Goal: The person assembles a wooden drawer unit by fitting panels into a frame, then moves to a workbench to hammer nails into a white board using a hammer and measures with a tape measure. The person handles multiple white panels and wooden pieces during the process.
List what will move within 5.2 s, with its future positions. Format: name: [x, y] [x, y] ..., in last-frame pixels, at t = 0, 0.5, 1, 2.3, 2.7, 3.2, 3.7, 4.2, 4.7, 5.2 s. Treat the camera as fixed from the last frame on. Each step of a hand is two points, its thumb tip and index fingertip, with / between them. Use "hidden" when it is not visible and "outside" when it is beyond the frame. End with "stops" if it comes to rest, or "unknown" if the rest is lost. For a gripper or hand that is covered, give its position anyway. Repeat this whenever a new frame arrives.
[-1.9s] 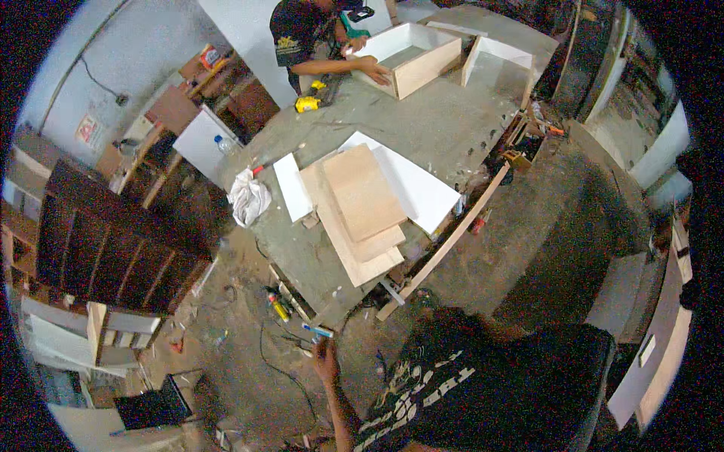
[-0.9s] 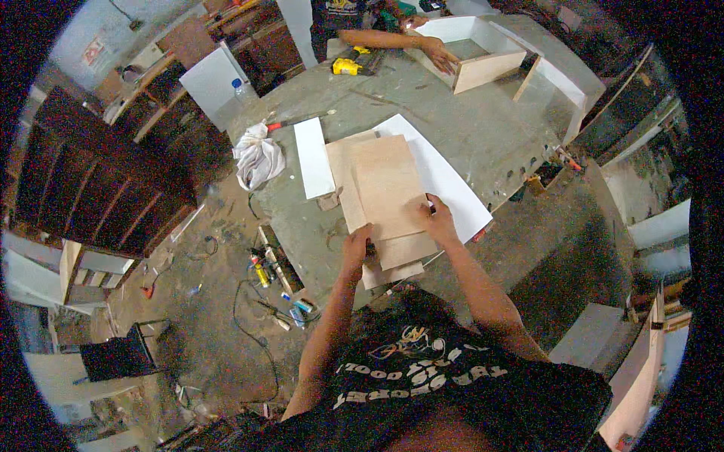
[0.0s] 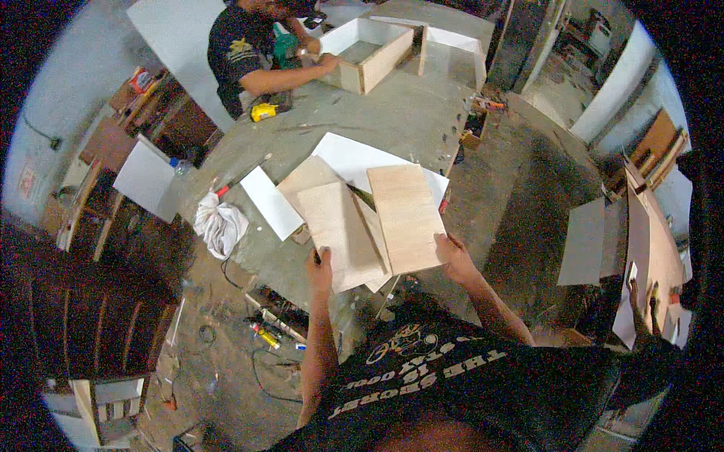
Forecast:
wide plywood panel with white face: [407, 217] [420, 199] [478, 141] [412, 137] [403, 162] stops
narrow white-faced panel: [271, 202] [271, 202] [271, 202] [271, 202] [271, 202] [250, 193] [441, 94] [429, 91] [448, 78] [442, 91]
left hand: [329, 251]/[324, 249] [386, 250]/[348, 229] [459, 162]/[463, 159] [351, 248]/[325, 262] [278, 243]/[262, 256] [282, 218]/[278, 239] [459, 95]/[452, 96] [436, 82]/[430, 87] [454, 78]/[445, 77] [443, 79]/[429, 70]
right hand: [435, 249]/[432, 239] [453, 230]/[450, 223] [517, 174]/[518, 155] [442, 140]/[433, 141] [451, 151]/[443, 156] [479, 105]/[473, 106] [452, 86]/[440, 80] [445, 88]/[437, 83] [470, 63]/[457, 47] [470, 96]/[466, 94]

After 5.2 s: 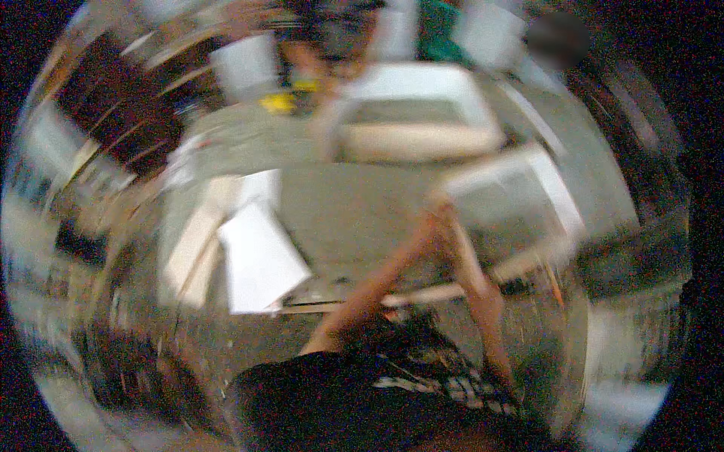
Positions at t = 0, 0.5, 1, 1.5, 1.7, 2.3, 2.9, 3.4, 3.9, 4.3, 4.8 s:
narrow white-faced panel: [458, 249] [471, 259] [464, 260] [450, 253] [454, 254] [458, 247] [460, 244] [467, 259] [459, 242] [461, 241] [471, 227]
long plywood drawer side: [532, 262] [532, 262] [532, 262] [523, 266] [524, 268] [521, 264] [523, 262] [515, 267] [515, 271] [516, 273] [524, 264]
left hand: [460, 241]/[459, 216] [480, 244]/[464, 212] [473, 245]/[454, 219] [454, 260]/[431, 243] [461, 267]/[437, 245] [468, 261]/[446, 241] [469, 258]/[450, 239] [461, 280]/[454, 267] [461, 261]/[449, 246] [460, 257]/[446, 240] [475, 243]/[457, 226]
right hand: [467, 289]/[475, 282] [476, 313]/[493, 297] [504, 313]/[516, 294] [504, 302]/[507, 286] [500, 300]/[502, 282] [499, 292]/[498, 279] [499, 294]/[497, 277] [495, 292]/[490, 284] [494, 295]/[490, 287] [495, 298]/[487, 290] [506, 283]/[499, 276]

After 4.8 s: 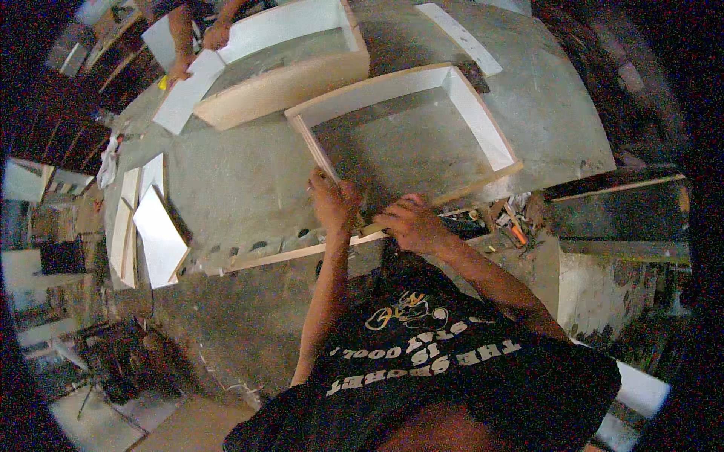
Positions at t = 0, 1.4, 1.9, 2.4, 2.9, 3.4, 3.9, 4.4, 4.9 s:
narrow white-faced panel: [325, 167] [330, 171] [329, 176] [335, 176] [334, 180] [345, 176] stops
left hand: [345, 184]/[319, 167] [324, 124]/[297, 111] [330, 125]/[304, 110] [334, 122]/[311, 110] [332, 118]/[314, 106] [335, 115]/[310, 103] stops
right hand: [391, 228]/[378, 220] [352, 240]/[344, 205] [361, 234]/[351, 206] [366, 230]/[353, 203] [373, 237]/[364, 200] [391, 233]/[380, 213] [388, 232]/[382, 215] [385, 233]/[384, 211] [383, 232]/[384, 208]

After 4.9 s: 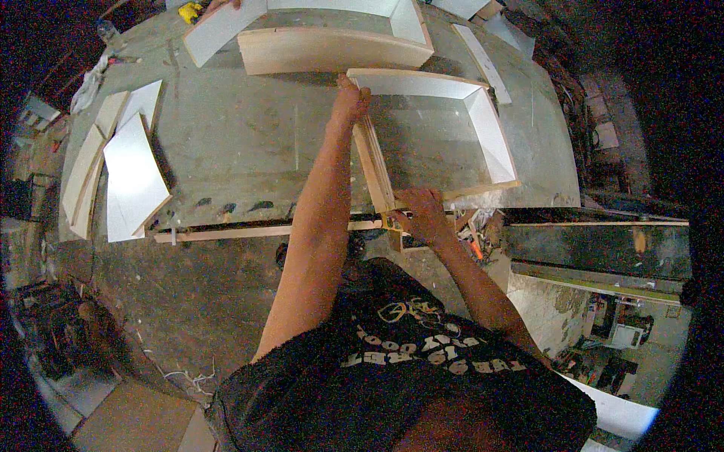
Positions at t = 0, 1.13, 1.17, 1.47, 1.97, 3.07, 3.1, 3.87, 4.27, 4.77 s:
narrow white-faced panel: [371, 153] [349, 154] [350, 156] [345, 152] [327, 158] [322, 153] [324, 152] [390, 120] stops
short white-faced drawer panel: [490, 136] [490, 136] [490, 136] [491, 132] [476, 135] [477, 134] [477, 134] [471, 129] [475, 129] [464, 134]
long plywood drawer side: [456, 195] [451, 197] [450, 199] [436, 195] [436, 195] [436, 195] [436, 195] [469, 179] [479, 180] [502, 178]
left hand: [367, 90]/[342, 71] [345, 97]/[332, 80] [344, 96]/[331, 80] [337, 93]/[329, 81] [324, 99]/[320, 94] [316, 93]/[311, 95] [317, 92]/[310, 93] [482, 117]/[464, 123] [486, 119]/[474, 121] [473, 140]/[471, 132]
right hand: [391, 216]/[397, 193] [389, 215]/[398, 186] [398, 210]/[408, 181] [481, 137]/[494, 122] [478, 129]/[483, 120] [502, 151]/[501, 150] [504, 156]/[502, 155] [490, 185]/[497, 176] [487, 187]/[493, 177] [487, 192]/[492, 182]

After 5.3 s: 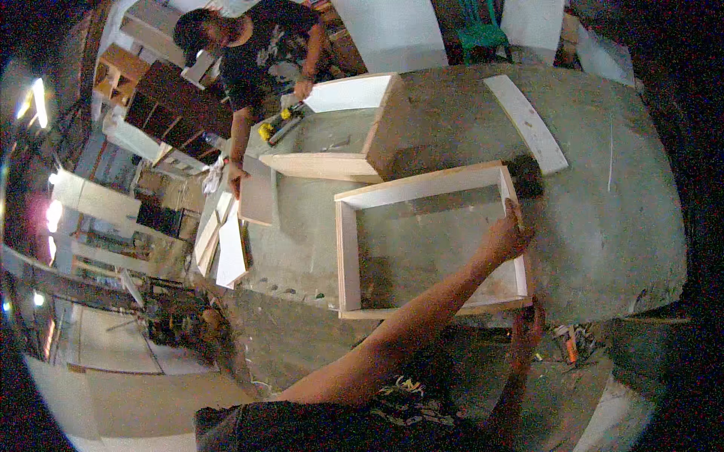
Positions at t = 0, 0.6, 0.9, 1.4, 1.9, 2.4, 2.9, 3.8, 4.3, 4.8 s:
wide plywood panel with white face: [232, 249] [232, 249] [232, 249] [238, 250] [246, 258] [289, 280] [260, 271] [210, 258] stops
wide plywood panel: [207, 240] [207, 240] [207, 240] [207, 240] [207, 240] [207, 240] [219, 236] [235, 231] [246, 229] [245, 233]
short white-faced drawer panel: [516, 232] [453, 249] stops
long plywood drawer side: [436, 311] [379, 318] stops
wide white laminated panel: [257, 190] [257, 190] [257, 190] [257, 190] [257, 190] [257, 190] [257, 190] [248, 230] [256, 227] [254, 232]
left hand: [529, 231]/[504, 201] [293, 321]/[289, 316] [289, 356]/[287, 353] [241, 297]/[236, 290] [242, 283]/[236, 272] [236, 278]/[237, 269] [225, 261]/[218, 234] [237, 245]/[252, 244] [245, 246]/[258, 238] [248, 244]/[256, 241]
right hand: [518, 312]/[530, 300] [433, 358]/[435, 346] [302, 301]/[306, 290] [254, 263]/[271, 242] [264, 257]/[277, 257] [310, 304]/[321, 301] [283, 288]/[296, 283] [246, 246]/[261, 243] [262, 245]/[273, 247] [259, 255]/[279, 248]

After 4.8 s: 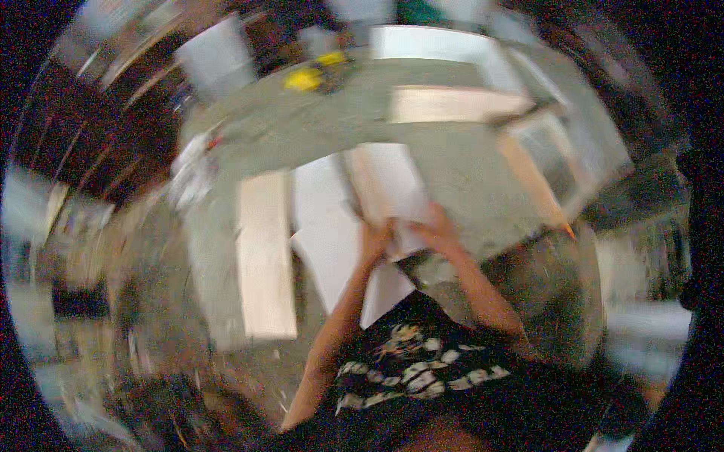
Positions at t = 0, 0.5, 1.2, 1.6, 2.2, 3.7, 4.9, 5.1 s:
short white-faced drawer panel: [569, 149] [569, 149] [562, 135] [565, 144] [581, 95] [395, 69] [398, 63] [402, 64]
wide white laminated panel: [396, 194] [415, 202] [423, 191] stops
left hand: [388, 216]/[380, 215] [384, 252]/[369, 228] [354, 256]/[331, 242] [347, 254]/[328, 240] [394, 211]/[369, 189] [414, 85]/[403, 91] [417, 90]/[400, 90] [419, 91]/[401, 92]
right hand: [407, 224]/[420, 207] [535, 186]/[543, 175] [555, 159]/[568, 138] [556, 162]/[557, 139] [592, 97]/[576, 92] [402, 42]/[400, 32] [400, 42]/[395, 38] [400, 45]/[394, 40]

